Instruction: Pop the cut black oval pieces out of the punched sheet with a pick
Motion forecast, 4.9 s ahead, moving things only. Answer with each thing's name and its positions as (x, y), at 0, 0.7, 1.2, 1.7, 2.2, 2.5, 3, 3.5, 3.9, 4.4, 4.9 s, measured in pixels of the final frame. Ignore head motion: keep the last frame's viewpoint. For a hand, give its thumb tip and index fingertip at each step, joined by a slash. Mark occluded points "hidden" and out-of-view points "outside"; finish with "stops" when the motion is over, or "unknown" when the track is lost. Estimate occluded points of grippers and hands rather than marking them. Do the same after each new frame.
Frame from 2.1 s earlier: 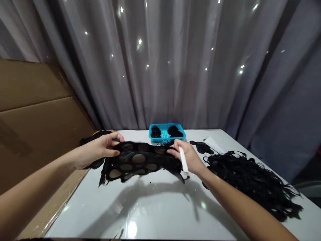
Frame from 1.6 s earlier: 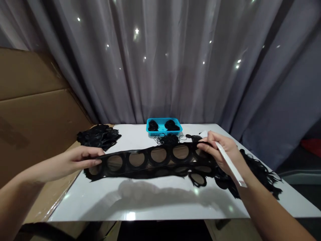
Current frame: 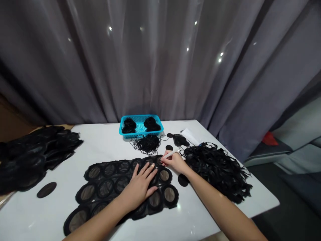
white pick tool: (169, 155) (169, 155) (168, 155) (178, 169) (176, 170) (176, 170) (194, 159) (185, 190) (184, 192) (187, 177) (168, 192)
black oval piece: (160, 161) (160, 161) (165, 156) hidden hidden hidden hidden hidden hidden hidden hidden
black oval piece: (165, 175) (165, 175) (165, 175) (165, 175) (165, 175) (165, 175) (187, 163) hidden hidden hidden hidden
black oval piece: (170, 194) (170, 194) (170, 194) (170, 194) (170, 194) (170, 194) (170, 194) (170, 194) (171, 194) (170, 174) hidden
right hand: (160, 159)/(163, 160) (160, 161)/(163, 161) (167, 154)/(165, 156) (168, 174)/(167, 177) (167, 176)/(168, 178) (167, 176)/(168, 178) (182, 161)/(181, 164) (174, 195)/(176, 200) (172, 198)/(173, 203) (175, 175)/(175, 179) (158, 201)/(162, 206)

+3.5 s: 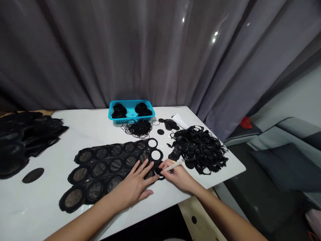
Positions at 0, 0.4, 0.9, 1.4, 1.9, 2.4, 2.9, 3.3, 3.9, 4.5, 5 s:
white pick tool: (173, 166) (172, 167) (175, 155) (158, 168) (158, 169) (157, 169) (158, 159) (152, 155) (152, 154) (197, 134) (183, 144)
black oval piece: (160, 171) (160, 172) (160, 156) hidden hidden hidden hidden hidden hidden hidden hidden
black oval piece: (146, 177) (146, 177) (146, 177) (146, 177) (146, 177) (147, 177) (155, 165) hidden hidden hidden hidden
black oval piece: hidden hidden (144, 160) (144, 160) (144, 160) (144, 160) (144, 160) (144, 160) (142, 161) (186, 139) hidden
left hand: (151, 190)/(160, 177) (150, 189)/(160, 176) (147, 190)/(155, 175) (139, 199)/(147, 184) (138, 198)/(147, 185) (138, 198)/(147, 185) (136, 199)/(147, 187) (139, 181)/(144, 168) (137, 181)/(144, 168) (146, 167)/(149, 161) (156, 148)/(157, 149)
right hand: (163, 171)/(165, 174) (161, 173)/(162, 177) (164, 154)/(164, 158) (149, 177)/(152, 180) (148, 177)/(152, 180) (148, 177)/(153, 180) (156, 163)/(153, 167) (145, 158)/(146, 160) (143, 162)/(146, 164) (183, 135)/(184, 140) (170, 147)/(169, 150)

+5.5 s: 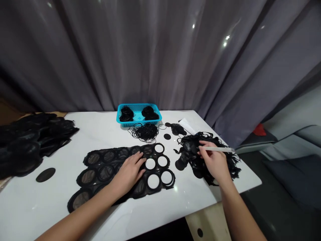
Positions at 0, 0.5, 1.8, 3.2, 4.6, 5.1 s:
white pick tool: (218, 149) (155, 144) hidden hidden (142, 173) (145, 161)
black oval piece: (148, 150) (148, 150) (154, 144) hidden hidden hidden
left hand: (145, 168)/(148, 160) (143, 173)/(147, 160) (143, 173)/(147, 160) (131, 174)/(135, 161) (131, 193)/(139, 177) (134, 199)/(142, 182)
right hand: (197, 145)/(196, 148) (148, 151)/(149, 151) (156, 143)/(156, 146) (135, 156)/(135, 159) (135, 174)/(135, 177) (137, 170)/(137, 171)

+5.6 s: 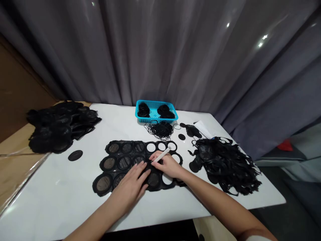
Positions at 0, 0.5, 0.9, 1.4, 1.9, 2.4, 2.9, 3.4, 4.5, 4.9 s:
white pick tool: (161, 157) (173, 150) (183, 145) (166, 174) (164, 178) (168, 156) (148, 174) hidden (147, 156) (146, 160)
black oval piece: (151, 162) (150, 161) (171, 148) hidden hidden hidden hidden hidden hidden hidden
black oval piece: (153, 179) (153, 179) (153, 179) (153, 179) (153, 180) (156, 161) hidden hidden hidden hidden
left hand: (146, 184)/(152, 172) (145, 188)/(152, 173) (146, 195)/(154, 178) (148, 207)/(157, 190) (147, 206)/(157, 190) (142, 209)/(150, 188) (130, 212)/(139, 194) (129, 212)/(138, 195) (131, 188)/(138, 174) (131, 188)/(139, 173)
right hand: (152, 163)/(154, 165) (151, 167)/(150, 169) (170, 146)/(169, 148) (155, 183)/(159, 187) (153, 187)/(154, 190) (158, 158)/(157, 161) (138, 186)/(142, 188) (137, 191)/(135, 193) (138, 166)/(140, 167) (137, 169)/(138, 171)

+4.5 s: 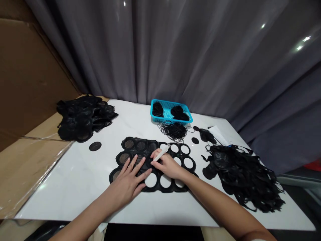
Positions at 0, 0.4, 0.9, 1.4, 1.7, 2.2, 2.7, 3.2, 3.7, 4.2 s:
white pick tool: (161, 154) (161, 158) (170, 139) (159, 142) (159, 141) (159, 142) (159, 142) (151, 142) (144, 143) (146, 140)
black oval piece: (150, 163) (151, 163) (160, 141) hidden hidden hidden hidden hidden hidden hidden
black oval piece: (152, 147) (152, 147) (152, 147) (152, 147) (152, 147) (152, 147) (151, 147) (155, 141) hidden hidden
left hand: (144, 182)/(152, 170) (143, 182)/(152, 169) (146, 173)/(150, 162) (145, 164)/(151, 153) (144, 164)/(150, 154) (144, 164)/(151, 154) (144, 165)/(151, 154) (144, 164)/(150, 153) (135, 164)/(139, 152) (134, 166)/(139, 154)
right hand: (152, 162)/(155, 164) (151, 165)/(152, 167) (162, 139)/(160, 142) (151, 147)/(153, 149) (151, 147)/(153, 149) (151, 147)/(153, 150) (151, 147)/(153, 150) (157, 141)/(155, 144) (140, 143)/(139, 146) (138, 148)/(140, 149)

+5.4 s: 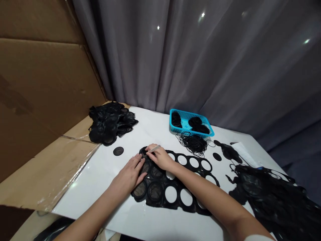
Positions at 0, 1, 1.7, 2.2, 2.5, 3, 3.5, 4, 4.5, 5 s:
white pick tool: (154, 149) (154, 144) (218, 135) (314, 198) (207, 167) (154, 163) (158, 151) (169, 166) (168, 169) (181, 162)
black oval piece: (145, 153) (146, 148) (202, 139) (279, 195) hidden hidden hidden hidden hidden hidden
black oval piece: hidden hidden (143, 168) (143, 168) (143, 168) (143, 168) (152, 157) hidden hidden hidden
black oval piece: (156, 171) (156, 171) (156, 171) (156, 171) (156, 171) (156, 171) (156, 171) (156, 171) (157, 170) (166, 165)
left hand: (146, 172)/(145, 160) (145, 171)/(146, 161) (143, 171)/(145, 160) (137, 174)/(139, 166) (143, 194)/(145, 181) (144, 197)/(146, 183) (144, 196)/(147, 183) (152, 195)/(157, 180) (151, 195)/(157, 180) (151, 201)/(155, 187)
right hand: (147, 152)/(146, 153) (148, 150)/(147, 152) (203, 134)/(205, 140) (279, 188)/(279, 193) (189, 170)/(188, 170) (144, 171)/(146, 171) (155, 150)/(153, 153) (159, 173)/(160, 176) (157, 177)/(159, 179) (169, 163)/(170, 168)

